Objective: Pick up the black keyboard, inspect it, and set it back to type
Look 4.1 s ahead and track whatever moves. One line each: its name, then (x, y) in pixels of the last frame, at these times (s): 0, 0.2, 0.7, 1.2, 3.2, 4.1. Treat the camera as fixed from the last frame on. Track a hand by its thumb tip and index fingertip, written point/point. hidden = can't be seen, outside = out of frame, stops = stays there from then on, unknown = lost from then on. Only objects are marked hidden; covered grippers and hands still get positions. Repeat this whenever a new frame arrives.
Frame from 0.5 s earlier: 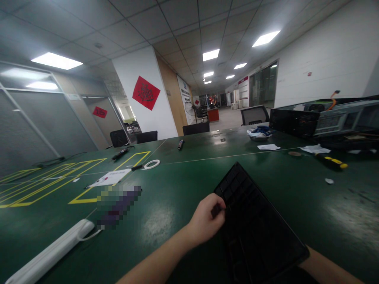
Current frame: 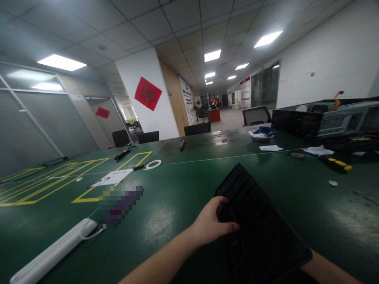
black keyboard-like grid tray: (258, 230) (259, 231) (180, 164) (171, 172) (171, 173) (214, 181)
black computer mouse: hidden hidden (243, 222) (242, 221) (259, 182) (248, 193)
left hand: (237, 228)/(229, 203) (238, 229)/(232, 210) (181, 166)/(173, 171) (172, 170)/(167, 173) (161, 180)/(161, 182) (208, 181)/(206, 179)

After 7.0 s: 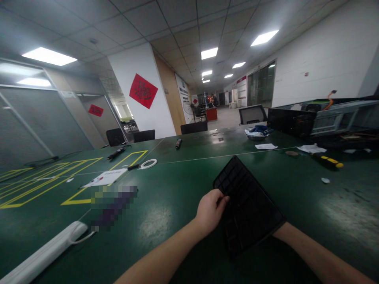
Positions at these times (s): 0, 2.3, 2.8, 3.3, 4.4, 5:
black keyboard-like grid tray: (246, 205) (247, 205) (247, 206) (244, 201) (164, 171) (164, 171)
black computer mouse: hidden hidden hidden hidden (237, 204) (293, 175)
left hand: (226, 198)/(226, 203) (225, 201)/(225, 201) (220, 196)/(219, 192) (225, 201)/(220, 193) (169, 199)/(180, 195) (178, 196)/(179, 192)

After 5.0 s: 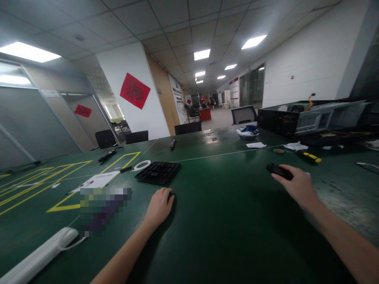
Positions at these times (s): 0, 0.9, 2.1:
black computer mouse: (279, 171) hidden (240, 193)
left hand: (173, 196)/(174, 193) (166, 198)/(166, 200) (165, 172)/(161, 174)

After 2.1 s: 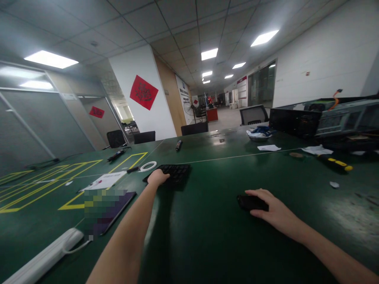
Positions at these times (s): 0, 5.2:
black keyboard-like grid tray: (168, 175) (257, 214)
left hand: (170, 174)/(166, 175) (226, 201)/(225, 200)

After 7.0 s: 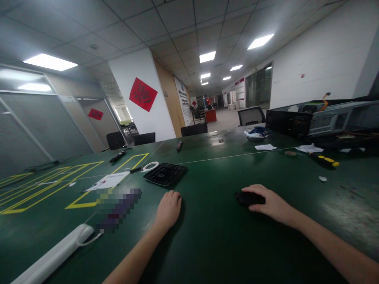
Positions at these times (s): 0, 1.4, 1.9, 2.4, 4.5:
black keyboard-like grid tray: (167, 174) (167, 174) (167, 174) hidden (233, 203)
black computer mouse: (249, 199) (273, 178) (233, 193) (231, 193) hidden
left hand: (180, 199)/(181, 200) (181, 201)/(176, 211) (157, 179)/(160, 185) unknown
right hand: (252, 206)/(244, 190) (270, 179)/(273, 174) (233, 197)/(232, 187) (231, 197)/(229, 187) unknown

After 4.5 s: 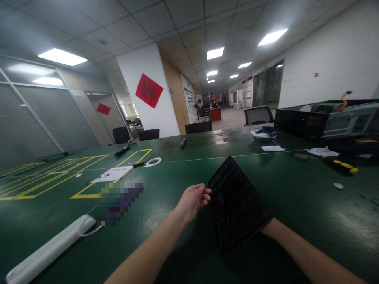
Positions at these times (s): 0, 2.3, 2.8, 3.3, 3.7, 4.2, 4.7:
black keyboard-like grid tray: (237, 204) (236, 205) (236, 205) (237, 204) (163, 163) (164, 171) (165, 172)
left hand: (205, 187)/(205, 187) (215, 201)/(222, 201) (209, 192)/(210, 192) (219, 202)/(215, 193) (168, 165)/(162, 170) (166, 169)/(161, 173) (169, 199)/(172, 197)

